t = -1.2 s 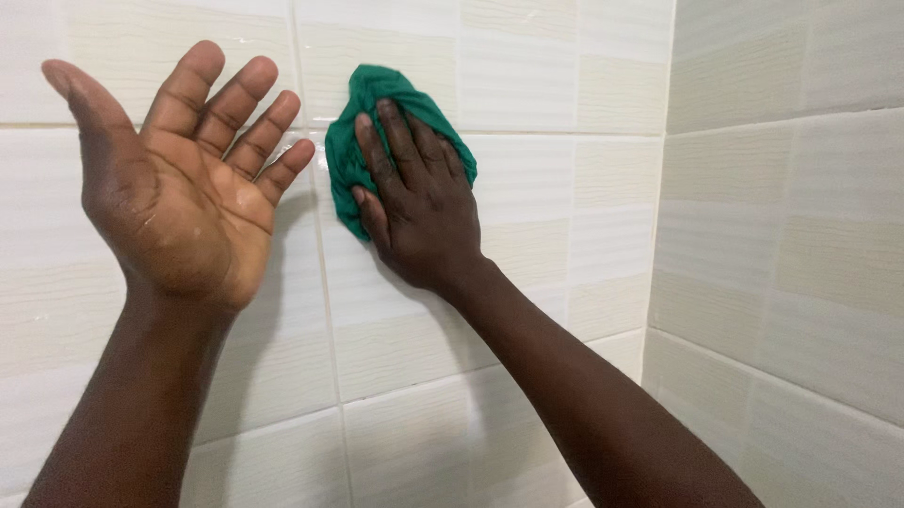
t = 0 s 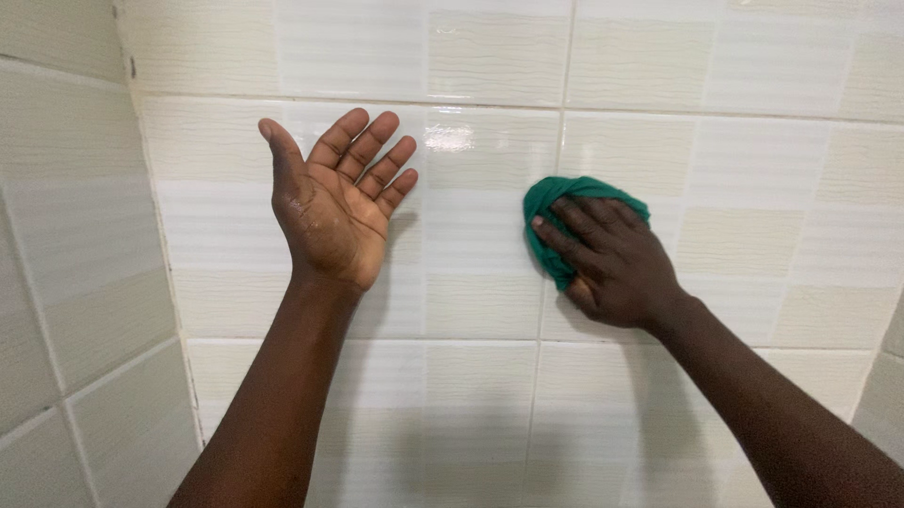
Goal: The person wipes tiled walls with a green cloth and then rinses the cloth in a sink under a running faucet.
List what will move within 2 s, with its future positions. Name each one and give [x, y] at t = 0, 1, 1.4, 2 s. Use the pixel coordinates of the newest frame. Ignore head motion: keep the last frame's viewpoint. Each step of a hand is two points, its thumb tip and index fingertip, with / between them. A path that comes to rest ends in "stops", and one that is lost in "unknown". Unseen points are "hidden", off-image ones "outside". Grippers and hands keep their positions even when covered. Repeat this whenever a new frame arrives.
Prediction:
green cloth: [582, 226] [532, 208] [436, 114] [403, 247]
left hand: [257, 122]/[364, 116] [195, 220]/[293, 209] [142, 278]/[245, 257] [44, 309]/[171, 272]
right hand: [568, 275]/[536, 221] [486, 258]/[486, 199] [382, 160]/[384, 100] [375, 302]/[357, 250]

